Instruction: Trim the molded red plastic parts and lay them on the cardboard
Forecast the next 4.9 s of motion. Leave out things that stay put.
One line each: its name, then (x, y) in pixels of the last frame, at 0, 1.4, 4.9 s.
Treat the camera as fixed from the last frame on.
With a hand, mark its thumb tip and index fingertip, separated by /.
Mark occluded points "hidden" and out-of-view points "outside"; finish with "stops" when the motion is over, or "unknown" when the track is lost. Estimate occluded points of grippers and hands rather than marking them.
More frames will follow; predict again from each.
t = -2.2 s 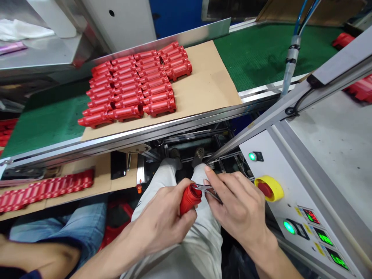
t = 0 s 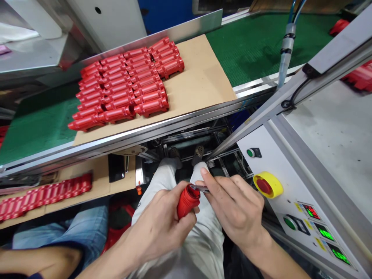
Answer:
small metal cutting nippers: (203, 188) (216, 189) (236, 151)
red molded plastic tube: (188, 201) (173, 179) (180, 73)
left hand: (187, 212)/(191, 210) (180, 185)/(167, 183) (196, 71)/(201, 66)
right hand: (208, 184)/(203, 170) (208, 189)/(203, 188) (226, 150)/(213, 154)

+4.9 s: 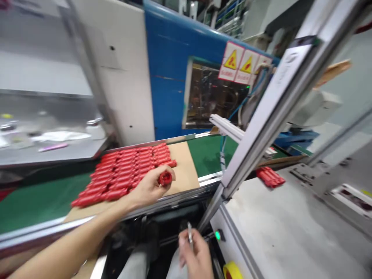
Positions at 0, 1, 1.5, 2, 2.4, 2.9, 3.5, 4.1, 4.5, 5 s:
small metal cutting nippers: (190, 235) (146, 267) (155, 263) (150, 267) (152, 266) (176, 258) (151, 272) (152, 273) (153, 272) (152, 278)
red molded plastic tube: (165, 179) (125, 267) (139, 266) (134, 272) (133, 270) (122, 251) outside outside outside outside
left hand: (170, 180)/(173, 178) (127, 254)/(129, 263) (135, 262)/(144, 263) (129, 268)/(138, 270) (129, 268)/(136, 268) (124, 261)/(126, 242) outside outside outside outside
right hand: (180, 235)/(177, 237) (129, 260)/(122, 265) (162, 259)/(153, 237) (155, 255)/(145, 242) (156, 257)/(146, 245) (163, 267)/(167, 240) (157, 273)/(152, 246) (159, 272)/(152, 246) (158, 271)/(153, 247) (158, 274)/(150, 258)

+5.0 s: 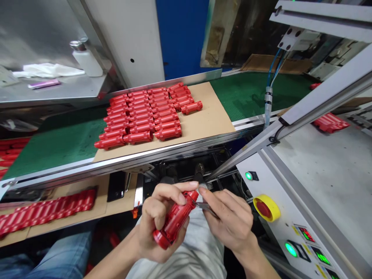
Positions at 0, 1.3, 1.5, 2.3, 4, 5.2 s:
small metal cutting nippers: (205, 207) (207, 204) (212, 204) (213, 210) hidden hidden
red molded plastic tube: (176, 219) (178, 221) (179, 221) (180, 225) (195, 112) (195, 112)
left hand: (183, 215)/(164, 226) (186, 228)/(167, 234) (186, 226)/(165, 232) (184, 232)/(169, 236) unknown
right hand: (208, 204)/(201, 192) (219, 200)/(206, 186) (215, 202)/(207, 189) (223, 206)/(211, 191) unknown

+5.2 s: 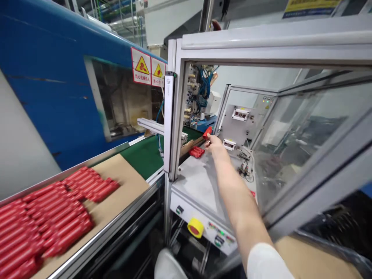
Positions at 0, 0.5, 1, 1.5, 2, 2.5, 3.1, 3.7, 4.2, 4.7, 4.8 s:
small metal cutting nippers: hidden outside (161, 267) (154, 269) (145, 278) (140, 276) (137, 278) (137, 276) (142, 266) (140, 277) (141, 276)
red molded plastic tube: hidden (130, 272) outside outside outside outside outside outside outside outside outside

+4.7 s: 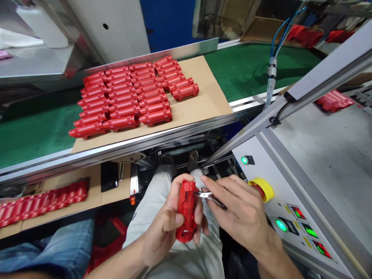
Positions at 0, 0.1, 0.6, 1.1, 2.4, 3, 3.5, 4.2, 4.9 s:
small metal cutting nippers: (209, 197) (209, 197) (207, 194) (218, 185) (209, 194) (216, 195) (208, 197) (218, 200) (220, 204)
red molded plastic tube: (186, 211) (186, 212) (187, 208) (186, 205) (185, 213) (182, 213) (184, 215) (188, 189) (193, 202)
left hand: (184, 217)/(192, 181) (186, 218)/(191, 181) (186, 214)/(192, 180) (183, 208)/(195, 182) (181, 216)/(201, 187) (176, 217)/(197, 188) (180, 222)/(197, 190) (191, 205)/(181, 177) (196, 207)/(199, 203)
right hand: (212, 192)/(203, 179) (211, 193)/(202, 180) (211, 191)/(202, 179) (214, 184)/(209, 172) (215, 186)/(204, 178) (215, 191)/(206, 178) (216, 188)/(204, 179) (201, 198)/(199, 192) (213, 204)/(205, 183)

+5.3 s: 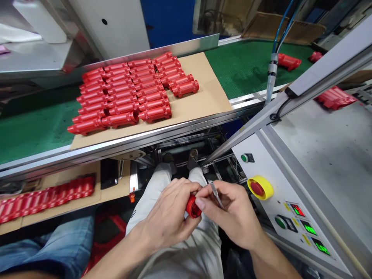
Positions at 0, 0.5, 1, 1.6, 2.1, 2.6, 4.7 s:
small metal cutting nippers: (216, 194) (222, 194) (211, 202) (210, 198) (212, 197) (244, 181) hidden
red molded plastic tube: (193, 206) (194, 203) (195, 206) (195, 207) (195, 208) (189, 153) (182, 105)
red molded plastic tube: (316, 57) (316, 57) (316, 57) (316, 57) (316, 57) (316, 57) outside
left hand: (198, 208)/(203, 196) (192, 206)/(202, 190) (193, 210)/(207, 178) (193, 211)/(206, 175) (193, 215)/(208, 175) (195, 158)/(205, 132) unknown
right hand: (198, 201)/(197, 203) (205, 198)/(198, 190) (215, 197)/(205, 178) (213, 197)/(205, 176) (216, 195)/(207, 175) (234, 179)/(227, 170) (368, 75)/(365, 75)

